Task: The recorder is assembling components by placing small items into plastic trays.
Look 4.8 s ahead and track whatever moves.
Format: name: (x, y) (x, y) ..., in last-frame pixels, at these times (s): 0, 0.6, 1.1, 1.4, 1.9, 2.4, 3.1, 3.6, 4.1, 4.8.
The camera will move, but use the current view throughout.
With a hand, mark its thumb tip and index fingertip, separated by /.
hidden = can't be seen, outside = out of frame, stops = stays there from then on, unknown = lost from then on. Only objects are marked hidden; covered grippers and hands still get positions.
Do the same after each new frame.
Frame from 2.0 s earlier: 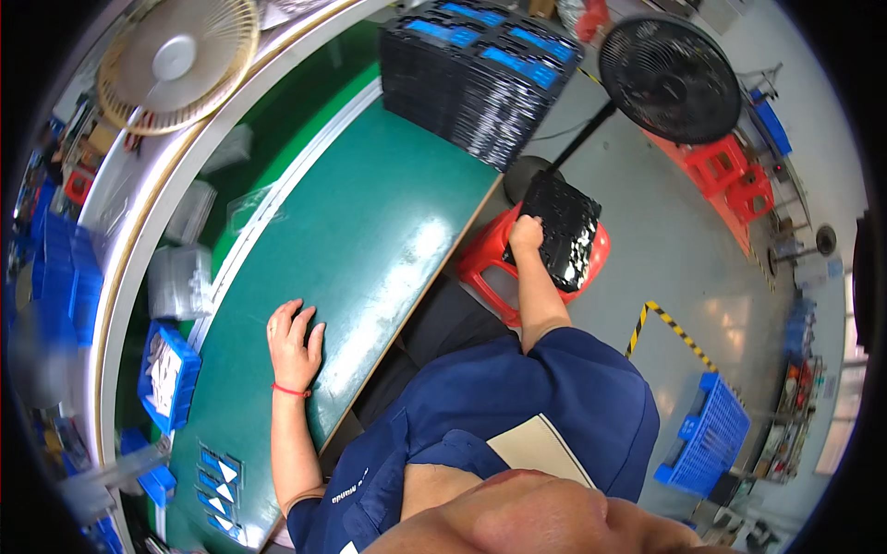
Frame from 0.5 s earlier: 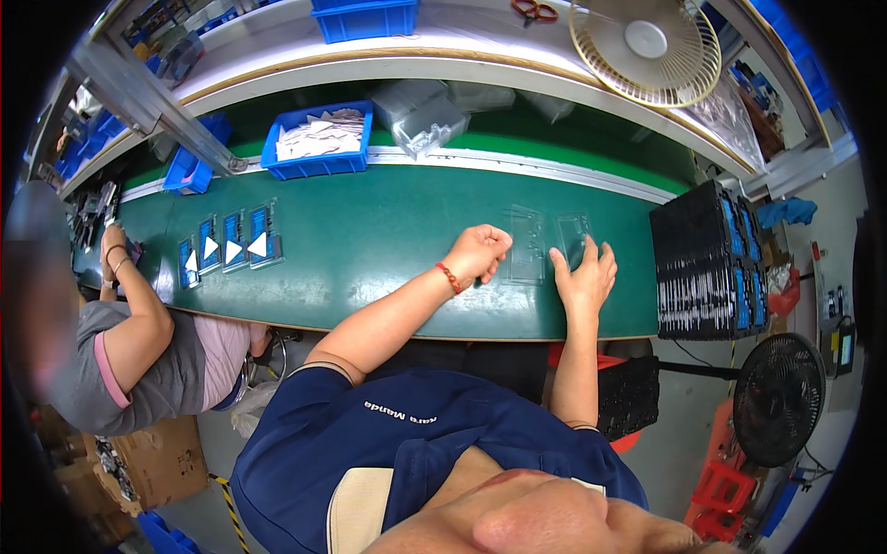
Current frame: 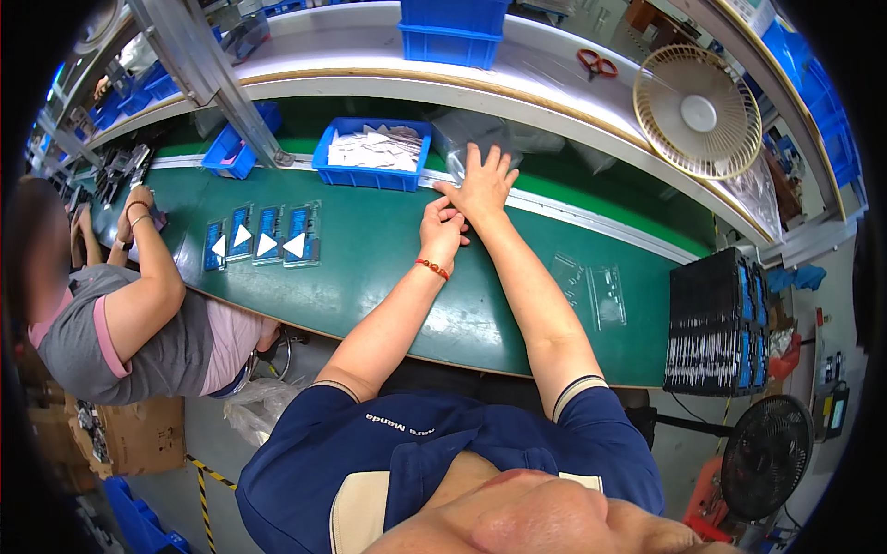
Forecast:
stack of clear plastic trays: (467, 145) (518, 161) (544, 191) (548, 184) (549, 165) (548, 188) stops
clear plastic tray: (607, 296) (607, 296) (607, 296) (607, 296) (607, 296) (607, 296) (603, 294) (586, 290) stops
clear plastic tray: hidden hidden hidden hidden hidden (508, 232) (513, 286) stops
clear plastic tray: hidden hidden hidden hidden hidden (502, 228) (470, 269) stops
left hand: (462, 213)/(451, 199) (468, 203)/(461, 191) (482, 208)/(478, 197) (482, 207)/(479, 200) (489, 212)/(488, 209) (494, 225)/(496, 227) (440, 258)/(437, 255) (419, 251)/(415, 236) (420, 248)/(417, 240) (423, 250)/(421, 251)
right hand: (443, 186)/(474, 142) (535, 161)/(547, 139) (528, 177)/(555, 164) (533, 197)/(549, 170) (552, 182)/(577, 154) (487, 256)/(518, 222) (605, 307)/(630, 300) (701, 323)/(718, 320) (750, 312)/(759, 332) (726, 320)/(742, 332)

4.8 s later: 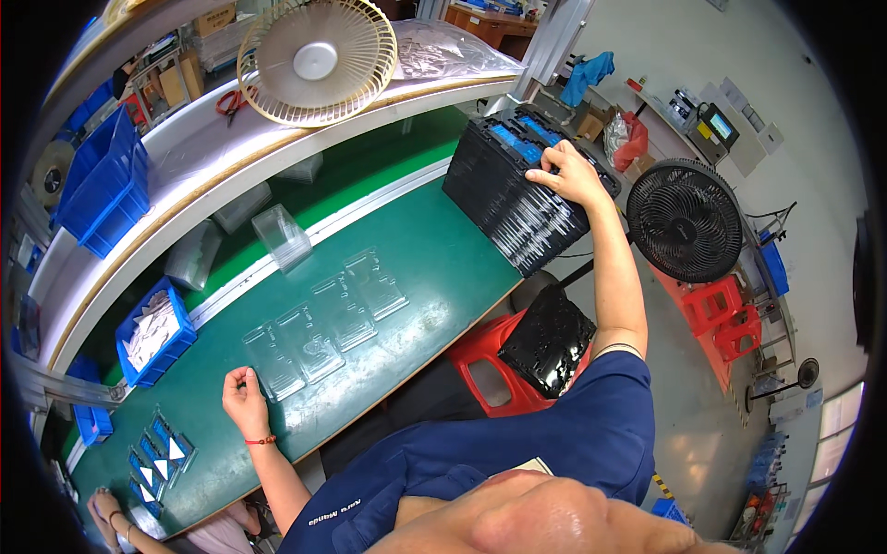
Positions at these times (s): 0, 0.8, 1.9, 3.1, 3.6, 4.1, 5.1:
blue phone battery: hidden hidden hidden (285, 405) (260, 394) (235, 386) (235, 386)
blue phone battery: hidden hidden hidden (277, 386) (268, 385) (304, 362) (312, 355)
blue phone battery: hidden hidden hidden hidden hidden (265, 397) (336, 320)
left hand: (247, 369)/(248, 370) (249, 370)/(250, 374) (258, 365)/(258, 369) (295, 394)/(278, 365) (288, 391)/(271, 375) (304, 391)/(284, 370) (317, 377)/(294, 352)
right hand: (526, 178)/(553, 172) (512, 117)/(535, 117) (484, 122)/(514, 112) (283, 342)/(282, 336) (260, 348)/(254, 325) (295, 360)/(276, 333) (346, 303)/(344, 276)

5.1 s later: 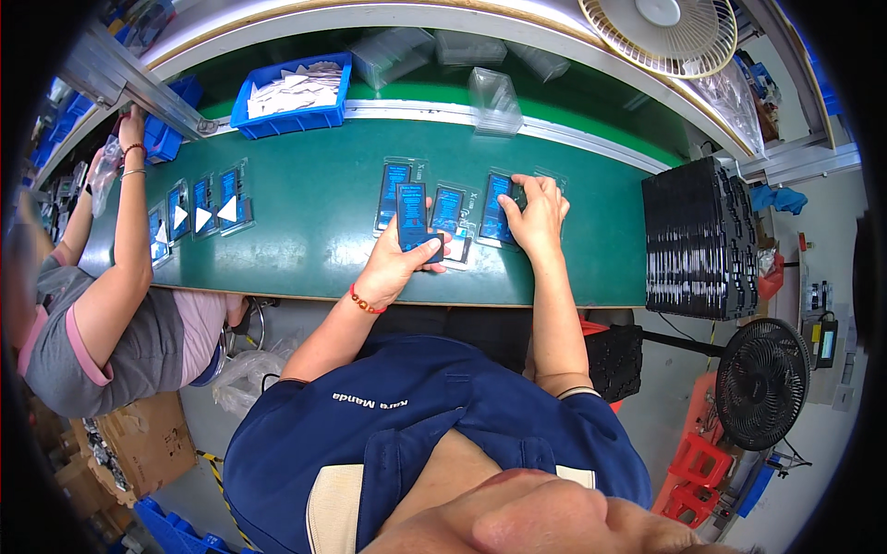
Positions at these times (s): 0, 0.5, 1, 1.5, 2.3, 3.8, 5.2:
clear plastic tray: (450, 224) (451, 210) (418, 201) (385, 207) stops
blue phone battery: (446, 219) (447, 205) (416, 197) (382, 209) stops
blue phone battery: (496, 208) (430, 200) stops
blue phone battery: (413, 219) (557, 204) (503, 201) (465, 205) (479, 206) stops
bunch of white triangular picks: hidden hidden hidden (298, 89) (335, 178) (362, 172) (380, 155)
white triangular pick: hidden hidden hidden hidden hidden (410, 176) (380, 202)
left hand: (437, 242)/(428, 204) (488, 266)/(482, 202) (462, 252)/(455, 201) (304, 92)/(311, 79) (334, 181)/(332, 173) (353, 163)/(353, 157) (371, 147)/(370, 137)
right hand: (504, 200)/(520, 177) (547, 201)/(568, 172) (505, 201)/(511, 179) (484, 201)/(487, 179) (489, 200)/(496, 180) (416, 174)/(417, 168) (482, 193)/(490, 192)

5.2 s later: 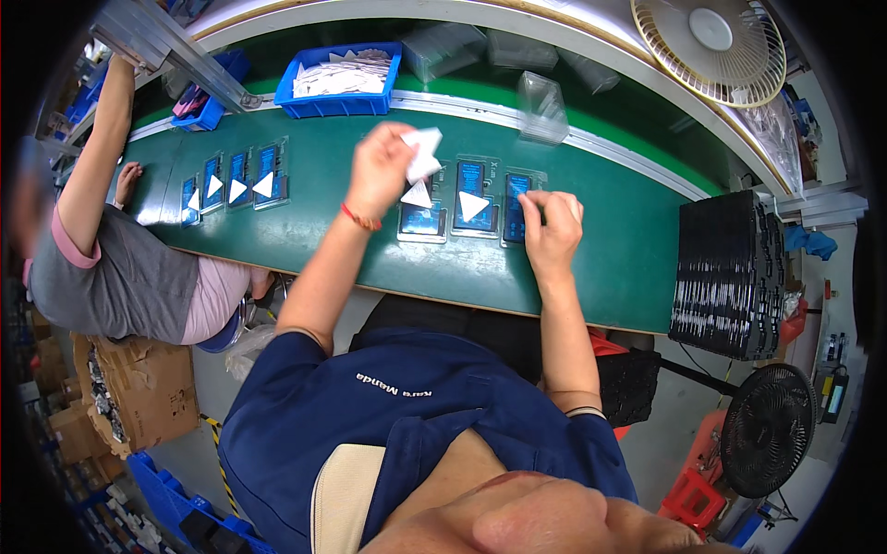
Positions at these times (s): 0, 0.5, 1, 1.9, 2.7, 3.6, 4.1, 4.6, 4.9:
black plastic tray: (771, 274) (771, 274) (771, 274) (771, 274) (771, 274) (771, 367) (623, 397) (640, 380) (640, 380)
clear plastic tray: (521, 208) (521, 208) (502, 193) (378, 195) (318, 195) stops
clear plastic tray: (475, 197) (475, 197) (448, 190) (327, 197) (281, 191) stops
clear plastic tray: (423, 205) (423, 205) (402, 182) (250, 192) stops
clear plastic tray: (373, 169) (373, 169) (355, 165) (219, 186) stops
blue phone battery: (374, 173) (374, 173) (355, 162) (218, 186) stops
blue phone battery: (420, 211) (420, 211) (399, 180) (250, 192) stops
blue phone battery: (471, 195) (471, 195) (446, 189) (327, 196) (280, 190) stops
blue phone battery: (517, 208) (517, 208) (489, 195) (368, 196) (317, 194) stops
bunch of white triangular picks: (421, 150) (356, 79) hidden hidden hidden hidden hidden hidden hidden
white triangular pick: hidden (373, 173) (351, 167) (217, 186) stops
white triangular pick: (417, 195) (417, 195) (401, 192) (248, 201) stops
white triangular pick: (471, 205) (471, 205) (450, 198) (327, 204) (277, 198) stops
white triangular pick: (534, 208) (520, 207) (495, 198) (370, 203) (314, 194) stops
clear tray with battery and pick: (269, 176) (269, 176) (269, 176) (238, 174) hidden hidden hidden hidden hidden
clear tray with battery and pick: (238, 179) (238, 179) (238, 179) (210, 179) hidden hidden hidden hidden hidden
clear tray with battery and pick: (213, 183) (213, 183) (213, 183) (191, 178) hidden hidden hidden hidden hidden
clear tray with battery and pick: (190, 201) (190, 201) (190, 201) (170, 188) hidden hidden hidden hidden hidden
left hand: (414, 141)/(413, 130) (383, 86)/(366, 68) (416, 228)/(406, 173) (198, 168)/(173, 183) (508, 335)/(535, 321) (507, 324)/(538, 317) unknown
right hand: (520, 199)/(528, 199) (490, 259)/(505, 201) (470, 237)/(473, 191) (349, 242)/(356, 191) (675, 217)/(703, 192) (726, 389)/(741, 388) (622, 358)/(619, 360) (605, 340)/(605, 347) (471, 296)/(474, 272)

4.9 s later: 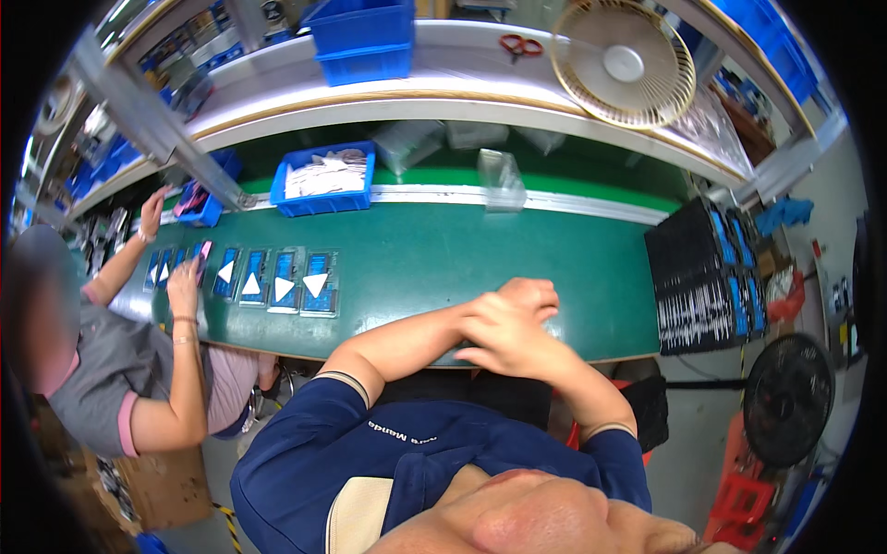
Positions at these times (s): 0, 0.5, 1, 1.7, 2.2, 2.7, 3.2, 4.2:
left hand: (550, 316)/(550, 310) (562, 328)/(554, 319) (562, 321)/(552, 313) (561, 329)/(551, 318) (560, 334)/(550, 321) (551, 342)/(541, 328) (552, 346)/(544, 330) (545, 330)/(562, 313)
right hand: (468, 359)/(469, 337) (456, 367)/(458, 357) (466, 358)/(457, 354) (443, 361)/(453, 354) (445, 364)/(457, 354) (441, 363)/(462, 350) (444, 364)/(468, 352) (446, 363)/(443, 341)

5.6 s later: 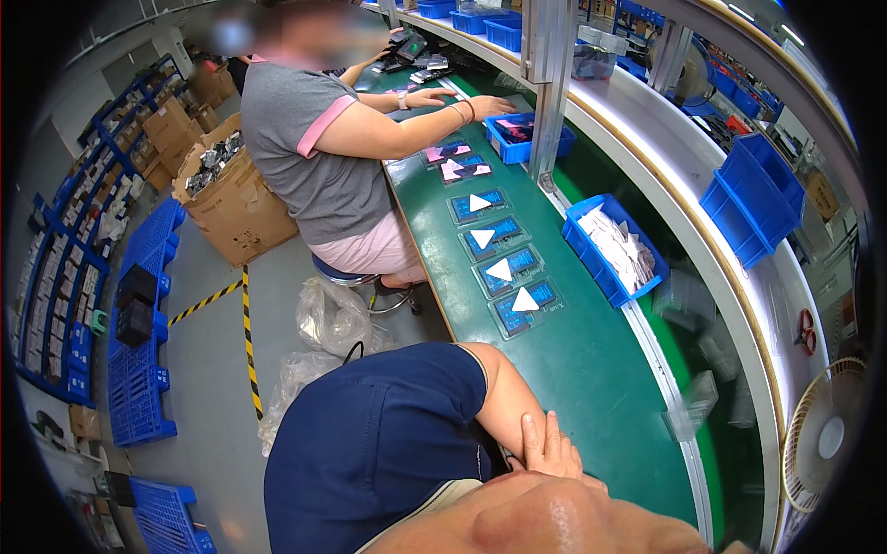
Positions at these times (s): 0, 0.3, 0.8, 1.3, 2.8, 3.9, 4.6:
stack of clear plastic trays: (692, 406) (692, 406) (692, 406) (692, 406) (701, 412) (699, 423) (699, 423)
small bunch of clear plastic trays: hidden hidden hidden hidden (697, 423) (658, 410) (644, 432)
left hand: (553, 528)/(573, 527) (603, 491)/(620, 485) (625, 479)/(636, 469) (588, 523)/(597, 515) (586, 520)/(597, 515) (648, 412)/(654, 393) (643, 423)/(637, 423)
right hand: (516, 462)/(525, 418) (516, 460)/(532, 413) (524, 459)/(543, 415) (667, 409)/(702, 394) (691, 426)/(710, 431) (624, 439)/(652, 442) (627, 443)/(647, 445)

